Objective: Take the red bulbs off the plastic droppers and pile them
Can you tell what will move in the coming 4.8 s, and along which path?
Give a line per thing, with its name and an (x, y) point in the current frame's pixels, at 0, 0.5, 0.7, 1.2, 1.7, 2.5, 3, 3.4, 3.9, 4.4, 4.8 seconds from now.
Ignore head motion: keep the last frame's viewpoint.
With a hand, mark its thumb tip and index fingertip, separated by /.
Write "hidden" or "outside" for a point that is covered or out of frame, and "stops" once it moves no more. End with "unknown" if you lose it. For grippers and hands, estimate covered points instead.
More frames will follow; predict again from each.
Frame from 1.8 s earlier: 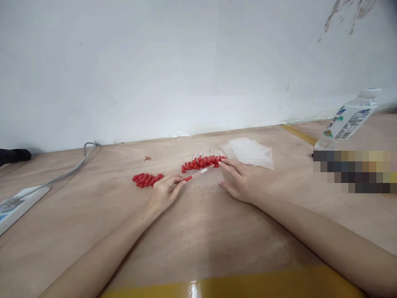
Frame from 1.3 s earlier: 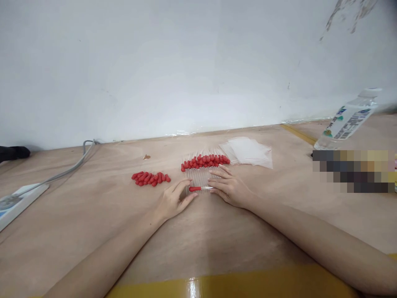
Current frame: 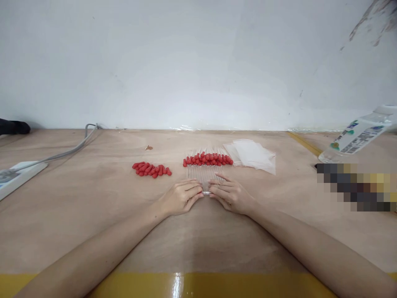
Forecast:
red rubber bulb: (188, 178) (180, 172) (155, 151) (150, 168) hidden hidden hidden hidden hidden hidden hidden
clear dropper tube: (207, 194) (229, 164) (230, 167) hidden hidden hidden hidden hidden hidden hidden hidden
red rubber bulb: hidden hidden hidden hidden hidden (185, 166) (197, 183) (202, 186) (196, 184) (191, 182) (138, 146)
clear dropper tube: hidden hidden hidden hidden hidden (203, 162) (206, 184) (206, 186) (206, 192) (232, 171) (229, 168)
left hand: (201, 196)/(206, 193) (178, 171)/(180, 168) (157, 153)/(159, 150) (158, 161)/(151, 161) (185, 163)/(177, 164) (186, 168)/(188, 165) (197, 186)/(199, 182) (201, 190)/(205, 185) (200, 195)/(205, 191) (191, 183)/(195, 179) (143, 147)/(140, 145)
right hand: (213, 195)/(208, 195) (236, 169)/(233, 165) (234, 171)/(229, 167) (227, 176)/(225, 173) (226, 176)/(226, 173) (228, 178)/(227, 162) (210, 186)/(206, 182) (208, 189)/(205, 184) (211, 194)/(207, 192) (235, 175)/(229, 171) (234, 172)/(231, 170)

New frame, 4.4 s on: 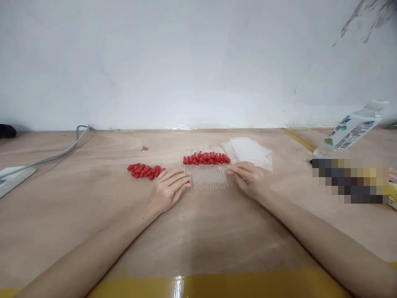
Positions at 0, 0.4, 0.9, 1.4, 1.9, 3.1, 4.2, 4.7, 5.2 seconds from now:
red rubber bulb: (188, 182) (131, 147) (134, 166) hidden hidden hidden hidden hidden hidden
red rubber bulb: hidden hidden hidden hidden (188, 159) (201, 192) (197, 196) (139, 155) hidden
clear dropper tube: hidden hidden hidden hidden hidden (205, 192) (206, 195) (231, 166) hidden
left hand: (188, 183)/(192, 180) (138, 148)/(134, 146) (144, 161)/(135, 163) (164, 162)/(162, 162) (189, 160)/(185, 160) (202, 195)/(207, 189) (195, 196)/(199, 195) (141, 159)/(142, 155) (144, 161)/(139, 160)
right hand: (233, 174)/(226, 170) (231, 171)/(228, 168) (225, 177)/(225, 174) (228, 173)/(225, 170) (230, 171)/(226, 169) (207, 196)/(204, 192) (219, 197)/(210, 194) (235, 171)/(231, 167) (232, 173)/(229, 172)

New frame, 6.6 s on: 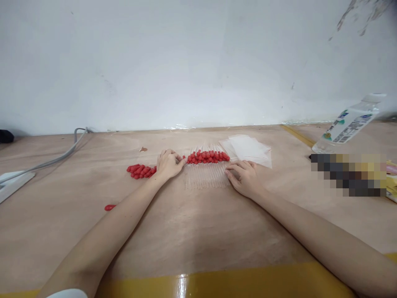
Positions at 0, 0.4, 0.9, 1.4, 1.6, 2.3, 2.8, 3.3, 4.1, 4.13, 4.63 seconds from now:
red rubber bulb: (183, 157) (177, 147) (194, 189) (194, 190) (199, 192) (197, 192) (195, 193) (168, 166) hidden hidden hidden
clear dropper tube: hidden (180, 136) (211, 192) (205, 191) (203, 192) (202, 192) (202, 193) (230, 165) hidden hidden hidden
left hand: (186, 159)/(181, 162) (177, 149)/(174, 151) (188, 192)/(192, 187) (198, 199)/(200, 185) (199, 194)/(204, 190) (197, 195)/(202, 191) (195, 195)/(200, 194) (168, 166)/(170, 165) (157, 163)/(153, 164) (157, 163)/(153, 164) (135, 166)/(133, 167)
right hand: (229, 171)/(227, 170) (229, 171)/(227, 168) (222, 189)/(218, 169) (207, 192)/(205, 191) (206, 192)/(204, 191) (208, 194)/(201, 194) (210, 195)/(203, 194) (234, 167)/(230, 164) (232, 172)/(228, 170) (232, 172)/(228, 170) (229, 170)/(229, 166)

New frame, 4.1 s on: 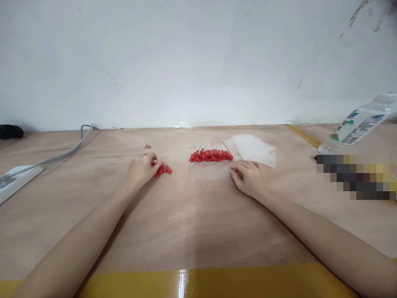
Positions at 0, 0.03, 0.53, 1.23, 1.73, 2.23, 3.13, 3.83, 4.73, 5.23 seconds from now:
red rubber bulb: (111, 216) (111, 216) (111, 216) (142, 165) hidden hidden hidden hidden hidden hidden
red rubber bulb: hidden hidden hidden hidden hidden (192, 155) (197, 180) (204, 184) (202, 191) (165, 157)
clear dropper tube: hidden hidden hidden hidden hidden hidden (213, 178) (208, 183) (209, 190) (229, 161)
left hand: (160, 160)/(156, 161) (160, 160)/(157, 162) (139, 163)/(137, 164) (146, 163)/(137, 161) (154, 152)/(149, 156) (197, 154)/(191, 155) (191, 182)/(192, 180) (204, 186)/(207, 183) (202, 192)/(205, 191) (165, 160)/(169, 158)
right hand: (235, 171)/(231, 168) (234, 171)/(230, 169) (232, 169)/(232, 165) (233, 169)/(232, 165) (232, 169)/(232, 165) (232, 169)/(231, 166) (216, 184)/(212, 171) (212, 186)/(207, 180) (219, 193)/(209, 188) (236, 167)/(231, 161)

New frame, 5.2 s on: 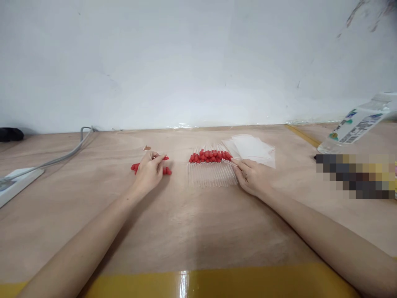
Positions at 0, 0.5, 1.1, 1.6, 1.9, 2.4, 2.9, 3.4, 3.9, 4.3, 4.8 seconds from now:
red rubber bulb: (165, 158) (161, 167) hidden hidden hidden hidden hidden hidden hidden hidden hidden
red rubber bulb: hidden hidden hidden (196, 153) (193, 155) (199, 184) (204, 188) (202, 190) (200, 195) (201, 195) (162, 155)
clear dropper tube: hidden hidden hidden hidden (202, 146) (211, 184) (209, 187) (207, 190) (207, 195) (209, 196) (222, 167)
left hand: (164, 161)/(169, 159) (170, 166)/(166, 169) (183, 164)/(180, 163) (202, 148)/(197, 152) (194, 157)/(191, 159) (194, 187)/(194, 189) (204, 190)/(208, 184) (202, 194)/(207, 190) (200, 199)/(205, 196) (200, 199)/(204, 198) (164, 160)/(168, 156)
right hand: (236, 168)/(230, 161) (231, 171)/(228, 170) (225, 176)/(226, 170) (228, 172)/(228, 171) (230, 172)/(228, 161) (215, 187)/(208, 178) (213, 189)/(206, 183) (211, 194)/(205, 190) (213, 197)/(207, 193) (221, 198)/(209, 195) (228, 172)/(220, 165)

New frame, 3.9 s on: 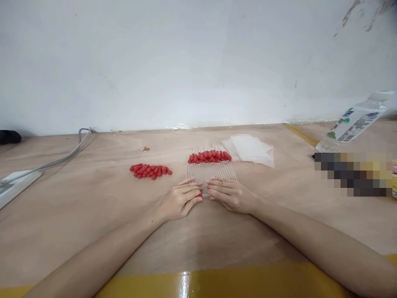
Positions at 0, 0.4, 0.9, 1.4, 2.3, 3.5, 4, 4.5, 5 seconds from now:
red rubber bulb: (200, 195) (200, 196) (161, 156) (156, 168) hidden hidden hidden hidden hidden
clear dropper tube: (207, 195) (208, 197) (221, 167) hidden hidden hidden hidden hidden hidden
red rubber bulb: hidden hidden hidden hidden (191, 157) (197, 186) (202, 190) (200, 193) (199, 198)
clear dropper tube: hidden hidden hidden hidden hidden (209, 186) (207, 190) (206, 194) (208, 197)
left hand: (199, 199)/(204, 197) (199, 200)/(203, 198) (163, 161)/(167, 157) (164, 170)/(160, 168) (194, 157)/(188, 158) (194, 191)/(194, 185) (202, 191)/(206, 187) (200, 196)/(204, 195) (200, 200)/(204, 199)
right hand: (213, 198)/(207, 194) (220, 198)/(208, 196) (227, 172)/(219, 166) (219, 175)/(219, 173) (224, 174)/(224, 172) (213, 189)/(207, 184) (210, 193)/(204, 184) (212, 197)/(205, 193) (219, 199)/(209, 195)

